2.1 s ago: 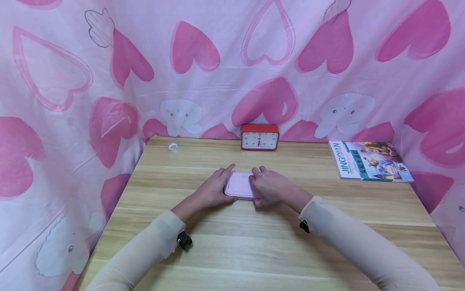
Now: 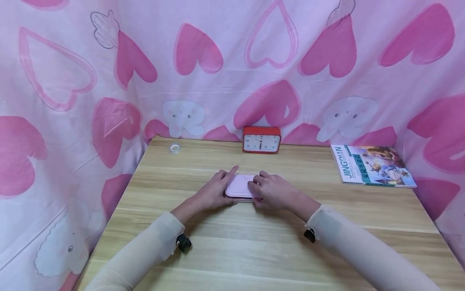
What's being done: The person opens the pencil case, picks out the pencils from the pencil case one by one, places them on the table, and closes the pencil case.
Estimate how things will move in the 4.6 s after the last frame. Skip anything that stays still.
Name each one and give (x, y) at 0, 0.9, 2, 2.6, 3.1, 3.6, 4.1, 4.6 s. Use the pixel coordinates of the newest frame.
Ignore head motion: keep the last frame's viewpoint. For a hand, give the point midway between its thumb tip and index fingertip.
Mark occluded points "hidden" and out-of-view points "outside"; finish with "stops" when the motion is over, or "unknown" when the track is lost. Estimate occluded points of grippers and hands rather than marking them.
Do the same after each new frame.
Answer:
right hand: (252, 195) (260, 185) (267, 161) (283, 184) (279, 182) (277, 184) stops

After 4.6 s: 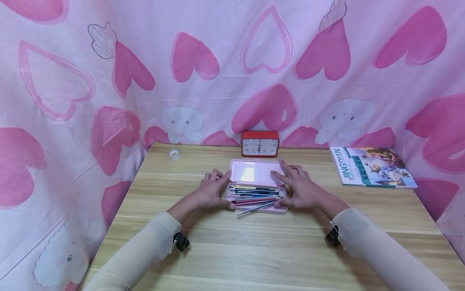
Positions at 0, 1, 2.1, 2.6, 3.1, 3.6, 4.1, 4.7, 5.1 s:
gray-blue pen: (257, 209) (257, 209) (261, 208) (260, 206) (257, 200) (255, 194) (254, 197) stops
left hand: (234, 188) (234, 189) (245, 215) (244, 214) (244, 205) (241, 191) (239, 191) (238, 186) (235, 186)
right hand: (274, 188) (271, 200) (270, 200) (270, 203) (272, 205) (272, 198) stops

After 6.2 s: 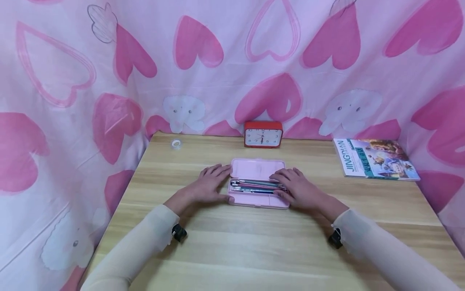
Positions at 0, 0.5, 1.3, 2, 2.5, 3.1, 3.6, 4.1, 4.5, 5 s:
green pencil: hidden hidden hidden (266, 181) (297, 171) (315, 180) stops
right hand: (273, 188) (264, 187) (260, 188) (264, 183) (296, 173) (315, 183) (314, 184) (298, 181) (270, 182) (254, 191)

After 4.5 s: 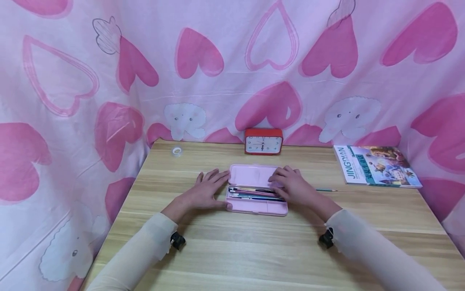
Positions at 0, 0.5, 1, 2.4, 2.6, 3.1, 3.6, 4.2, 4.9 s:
red pencil: hidden hidden (255, 189) (298, 176) (305, 179) (314, 182) (317, 184) stops
right hand: (271, 189) (255, 197) (254, 196) (302, 180) (309, 183) (319, 185) (321, 186) (322, 187) (283, 185)

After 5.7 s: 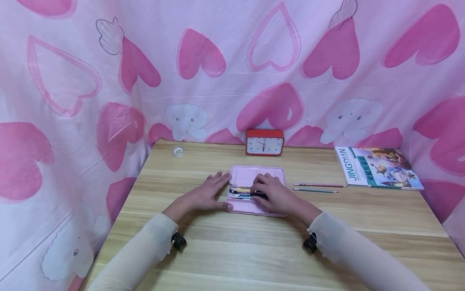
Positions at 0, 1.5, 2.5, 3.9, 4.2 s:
red pencil: hidden (255, 192) (316, 192) (319, 196) (319, 195)
right hand: (251, 199) (254, 196) (313, 194) (317, 197) (318, 198)

